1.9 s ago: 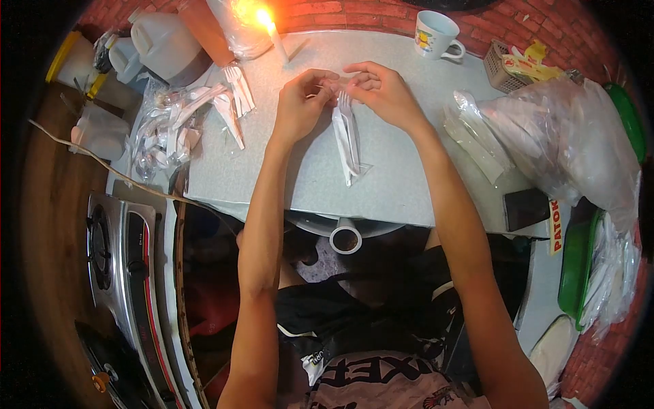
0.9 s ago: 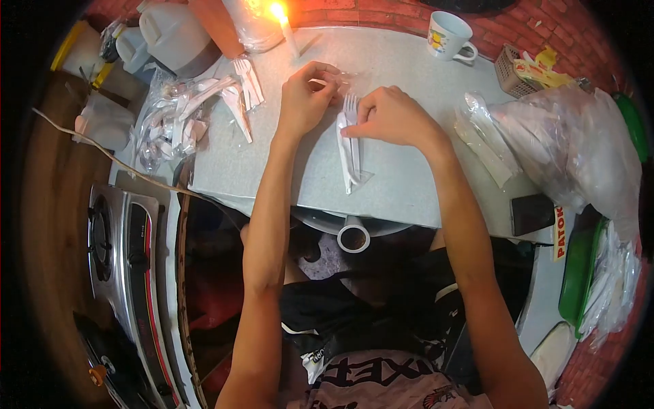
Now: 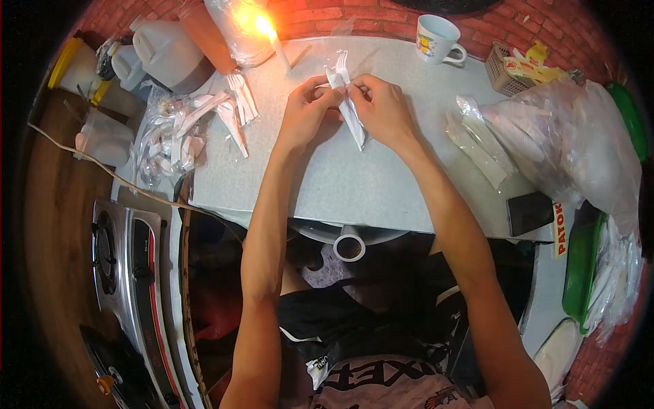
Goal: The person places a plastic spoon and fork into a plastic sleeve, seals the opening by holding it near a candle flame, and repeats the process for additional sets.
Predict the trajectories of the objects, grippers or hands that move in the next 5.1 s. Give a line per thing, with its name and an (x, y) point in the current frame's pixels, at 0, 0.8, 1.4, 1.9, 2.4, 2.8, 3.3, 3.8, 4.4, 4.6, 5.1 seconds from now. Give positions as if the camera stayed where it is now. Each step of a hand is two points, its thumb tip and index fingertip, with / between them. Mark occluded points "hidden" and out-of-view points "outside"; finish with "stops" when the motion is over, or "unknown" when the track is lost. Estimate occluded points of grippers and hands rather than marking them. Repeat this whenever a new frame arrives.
plastic sleeve with white fork and spoon: (346, 102) (350, 111) (341, 93) (341, 91) (350, 102) (355, 114) (352, 113) (343, 106) (340, 104) (328, 84) (326, 84)
left hand: (340, 88)/(343, 82) (342, 89)/(344, 86) (327, 77)/(336, 70) (330, 78)/(334, 69) (339, 85)/(344, 79) (349, 94)/(356, 89) (343, 89)/(346, 88) (328, 84)/(334, 80) (324, 82)/(331, 76) (311, 79)/(317, 76) (301, 71)/(309, 70)
right hand: (351, 89)/(352, 91) (351, 78)/(350, 84) (344, 83)/(343, 84) (345, 77)/(343, 78) (358, 68)/(358, 63) (354, 74)/(360, 63) (340, 83)/(355, 72) outside outside (316, 158)/(317, 149) (371, 110)/(372, 109)

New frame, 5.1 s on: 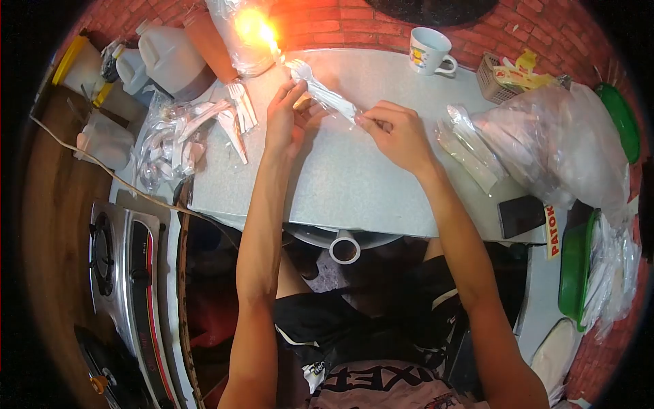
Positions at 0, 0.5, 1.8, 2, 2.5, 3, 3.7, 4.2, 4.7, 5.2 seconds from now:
plastic sleeve with white fork and spoon: (323, 94) (363, 138) (347, 154) (348, 152) (344, 154) (341, 158) (346, 150) (338, 166) (348, 169) (355, 184)
left hand: (300, 82)/(307, 80) (358, 115)/(363, 115) (362, 127)/(366, 126) (368, 130)/(366, 121) (354, 129)/(344, 128) (342, 130)/(348, 128) (360, 120)/(360, 96) (358, 123)/(357, 119) (352, 116)/(353, 111) (350, 134)/(349, 136)
right hand: (366, 119)/(367, 118) (382, 100)/(376, 104) (384, 101)/(383, 103) (382, 100)/(384, 101) (370, 120)/(372, 112) (363, 138)/(364, 132) (385, 101)/(382, 97) (374, 106)/(370, 99) (371, 117)/(367, 109) (367, 127)/(366, 123)

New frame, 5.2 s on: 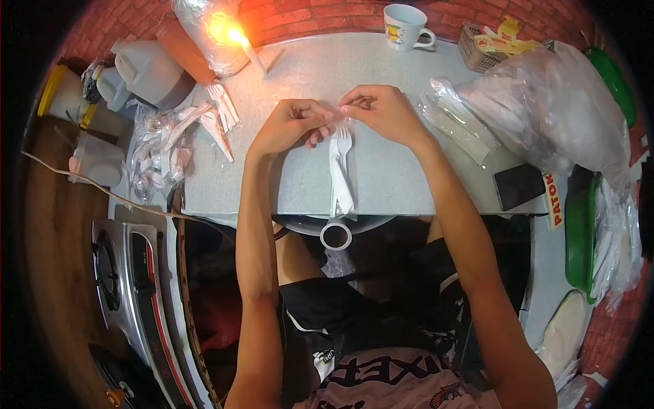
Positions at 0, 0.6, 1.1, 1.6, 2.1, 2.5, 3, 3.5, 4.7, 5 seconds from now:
plastic sleeve with white fork and spoon: (340, 169) (342, 166) (339, 165) (339, 164) (337, 170) (337, 170) (339, 167) (339, 149) (267, 56) (266, 58)
left hand: (330, 119)/(330, 121) (331, 117)/(324, 110) (329, 117)/(328, 110) (322, 119)/(332, 114) (328, 125)/(330, 117) (329, 123)/(328, 108) (328, 120)/(326, 115) (340, 104)/(343, 105) (280, 81)/(282, 79) (280, 82)/(284, 80)
right hand: (347, 110)/(346, 105) (350, 113)/(351, 106) (354, 111)/(352, 105) (354, 118)/(351, 116) (343, 135)/(337, 112) (345, 126)/(345, 110) (350, 114)/(350, 107) (360, 86)/(357, 74) (287, 64)/(292, 76) (283, 65)/(290, 77)

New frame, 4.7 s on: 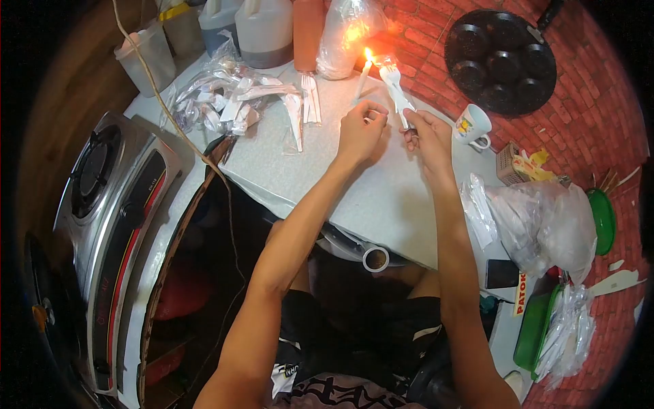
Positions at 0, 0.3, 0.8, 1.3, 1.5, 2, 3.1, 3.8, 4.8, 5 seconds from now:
plastic sleeve with white fork and spoon: (396, 94) (394, 94) (382, 96) (398, 93) (394, 117) (381, 179) (376, 190) (291, 89) hidden hidden
plastic sleeve with white cutlery and napkin: (472, 217) (472, 217) (472, 217) (472, 217) (472, 217) (472, 217) (472, 217) (472, 217) (464, 170) (424, 117)
left hand: (383, 116)/(382, 115) (383, 117)/(382, 116) (379, 117)/(377, 117) (381, 114)/(380, 117) (382, 103)/(390, 113) (425, 156)/(423, 170) (424, 183)/(409, 196) (294, 68)/(279, 66) (463, 168)/(465, 164) (423, 116)/(424, 110)
right hand: (407, 111)/(403, 120) (405, 109)/(400, 120) (392, 111)/(388, 121) (407, 108)/(401, 117) (403, 138)/(399, 146) (441, 146)/(424, 153) (422, 158)/(416, 172) (424, 152)/(413, 161) (430, 155)/(427, 166) (423, 155)/(436, 154)

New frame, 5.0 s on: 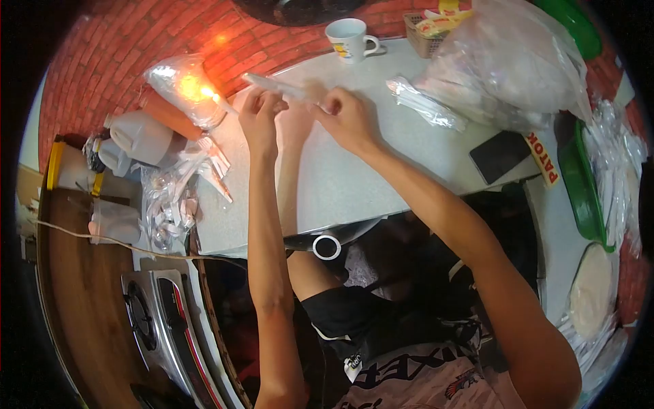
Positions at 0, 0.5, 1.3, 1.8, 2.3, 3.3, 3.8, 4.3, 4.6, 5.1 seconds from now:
plastic sleeve with white cutlery and napkin: (284, 89) (298, 124) (282, 124) (286, 132) (252, 137) (334, 141) (338, 144) (337, 146) (311, 132) (304, 159)
left hand: (275, 93)/(275, 86) (259, 126)/(283, 112) (290, 115)/(290, 124) (283, 107)/(296, 118) (247, 119)/(261, 122) (292, 128)/(309, 159) (341, 157)/(332, 140) (336, 147)/(327, 134) (286, 117)/(288, 118) (290, 127)/(304, 113)
right hand: (311, 118)/(324, 104) (310, 118)/(307, 116) (303, 129)/(305, 116) (302, 137)/(301, 139) (310, 106)/(302, 113) (364, 73)/(365, 73) (335, 101)/(336, 81) (332, 95)/(339, 73) (313, 57)/(317, 26) (303, 78)/(300, 56)

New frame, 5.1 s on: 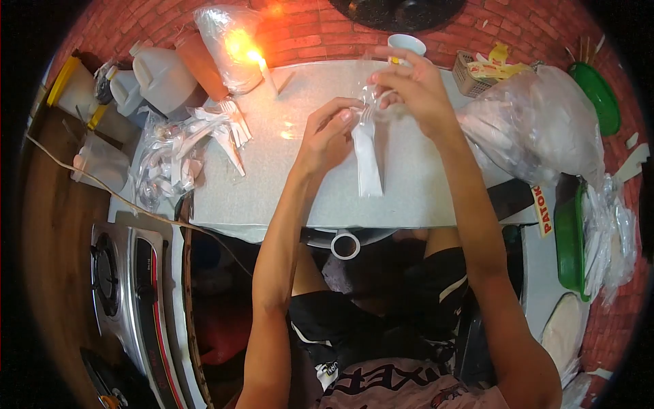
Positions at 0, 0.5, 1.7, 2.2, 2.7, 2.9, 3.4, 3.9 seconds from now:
plastic sleeve with white cutlery and napkin: (366, 151) (365, 174) (362, 176) (358, 174) (357, 172) stops
left hand: (349, 116)/(363, 108) (353, 117)/(355, 114) (356, 128)/(356, 117) (352, 125)/(355, 119) (344, 124)/(353, 121) (345, 124)/(354, 121) (343, 121)/(347, 112) (342, 113)/(340, 103)
right hand: (379, 75)/(376, 54) (364, 113)/(359, 98) (366, 126)/(364, 118) (366, 124)/(366, 120) (366, 123)/(363, 123) (359, 130)/(360, 121) (358, 142)/(355, 112) (362, 119)/(359, 121)

